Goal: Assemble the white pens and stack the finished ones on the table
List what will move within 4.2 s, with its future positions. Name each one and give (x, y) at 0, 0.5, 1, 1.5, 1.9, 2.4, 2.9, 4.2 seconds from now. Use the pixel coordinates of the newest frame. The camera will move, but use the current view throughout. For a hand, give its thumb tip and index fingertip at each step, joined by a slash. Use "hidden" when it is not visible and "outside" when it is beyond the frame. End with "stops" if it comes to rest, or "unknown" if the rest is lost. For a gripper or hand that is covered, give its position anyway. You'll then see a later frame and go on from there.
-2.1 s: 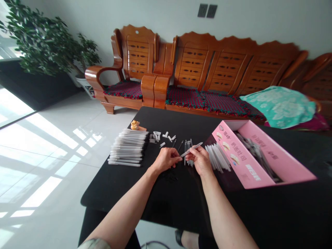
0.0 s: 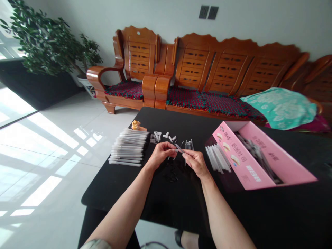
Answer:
white pen barrel: (183, 152) (185, 151) (180, 153) (179, 153) (178, 152) (180, 152) (178, 148) hidden
white pen cap: (175, 150) (174, 147) (172, 146) (171, 147) (172, 146) (174, 147) (167, 141) hidden
left hand: (177, 149)/(175, 149) (174, 146)/(173, 145) (173, 144)/(170, 145) (173, 144)/(169, 147) (174, 145)/(169, 148) (177, 147)/(173, 149) (167, 139)/(165, 139) (156, 135)/(157, 133)
right hand: (185, 155)/(179, 150) (186, 153)/(181, 149) (181, 156)/(177, 153) (180, 156)/(177, 156) (183, 155)/(179, 159) (186, 156)/(182, 161) (191, 149)/(184, 150) (194, 148)/(190, 148)

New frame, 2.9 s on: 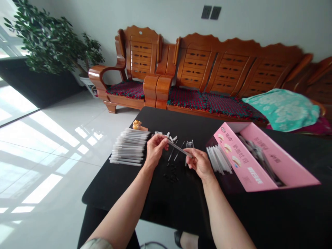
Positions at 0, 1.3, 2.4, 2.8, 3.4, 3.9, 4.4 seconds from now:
white pen barrel: hidden hidden (212, 153) (207, 154) (199, 150) (207, 147) (205, 146)
thin ink refill: (171, 154) (171, 154) (171, 154) (173, 150) (176, 146) (184, 150) (187, 151)
left hand: (168, 139)/(167, 139) (158, 135)/(158, 133) (166, 145)/(168, 146) (171, 151)/(171, 151) (170, 151)/(170, 152) (174, 153)/(175, 153) (175, 154)/(175, 154)
right hand: (193, 149)/(185, 151) (195, 148)/(191, 149) (209, 155)/(211, 156) (206, 154)/(207, 157) (201, 146)/(201, 148) (208, 146)/(211, 146) (205, 146)/(207, 146)

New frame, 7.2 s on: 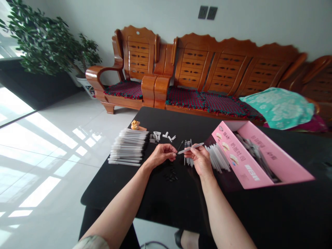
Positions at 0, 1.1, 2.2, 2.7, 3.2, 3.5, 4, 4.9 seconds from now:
left hand: (178, 155)/(176, 154) (177, 156)/(174, 153) (176, 150)/(175, 157) (176, 150)/(175, 156) (176, 150)/(175, 157) (178, 151)/(176, 146) (178, 151)/(176, 148) (166, 145)/(164, 136)

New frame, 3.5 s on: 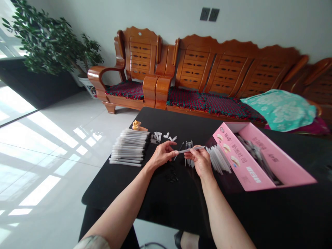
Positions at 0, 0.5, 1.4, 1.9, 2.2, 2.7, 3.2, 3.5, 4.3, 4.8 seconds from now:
white pen barrel: (191, 149) (191, 149) (192, 150) (191, 152) (192, 151) (182, 152) (180, 153) (180, 153) (178, 151) (168, 141)
white pen cap: hidden (154, 141) hidden hidden (164, 146) (170, 143) (172, 146) (171, 147) (172, 146) (158, 136)
left hand: (179, 152)/(177, 147) (179, 152)/(177, 149) (167, 146)/(165, 136) (168, 149)/(167, 149) (164, 149)/(166, 141) (170, 143)/(170, 142) (173, 145)/(173, 145) (173, 144)/(173, 146) (175, 145)/(175, 149) (156, 133)/(158, 132)
right hand: (191, 149)/(194, 148) (191, 150)/(194, 148) (193, 150)/(195, 149) (192, 151)/(192, 150) (194, 148)/(190, 146) (185, 154)/(182, 154) (183, 156)/(180, 155) (182, 157)/(180, 157) (183, 155)/(179, 159) (191, 149)/(186, 149)

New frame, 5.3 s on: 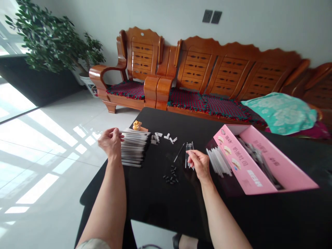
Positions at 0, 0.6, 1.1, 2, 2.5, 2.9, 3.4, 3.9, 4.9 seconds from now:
white pen barrel: hidden hidden (206, 156) (197, 150) (195, 151) (195, 151) (195, 151) (195, 151) (209, 149)
thin ink refill: (179, 153) (179, 153) (179, 153) (179, 153) (179, 153) (179, 153) (179, 153) (182, 153) (190, 152)
black pen tip: hidden hidden hidden (174, 165) (181, 154) (178, 154) hidden hidden hidden
left hand: (118, 129)/(118, 129) (121, 130)/(121, 128) (159, 139)/(160, 139) (174, 166)/(176, 165) (179, 156)/(180, 154) (178, 153)/(176, 152) (172, 155)/(174, 155) (176, 159)/(175, 161) (173, 154)/(174, 156)
right hand: (190, 152)/(187, 152) (195, 151)/(192, 152) (205, 154)/(207, 159) (198, 150)/(197, 147) (194, 152)/(195, 149) (194, 152)/(195, 150) (195, 152)/(196, 150) (195, 151)/(196, 150) (210, 149)/(212, 149)

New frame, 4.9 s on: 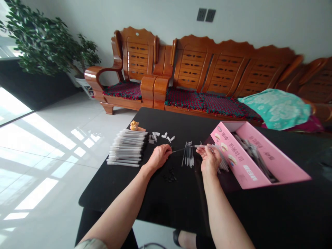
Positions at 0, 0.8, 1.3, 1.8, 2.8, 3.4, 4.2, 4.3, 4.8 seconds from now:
white pen barrel: (205, 146) (199, 147) (196, 147) (193, 147) stops
black pen tip: hidden (170, 144) (176, 148) (180, 152) hidden hidden hidden hidden hidden
left hand: (171, 152)/(171, 154) (168, 146)/(169, 144) (176, 151)/(176, 149) (179, 153)/(178, 152) (181, 153)/(177, 152) (181, 153)/(177, 155) (178, 147)/(178, 157) (180, 151)/(177, 156) (181, 152)/(177, 154)
right hand: (206, 146)/(209, 146) (200, 147)/(200, 145) (196, 147)/(196, 146) (192, 148)/(193, 146) stops

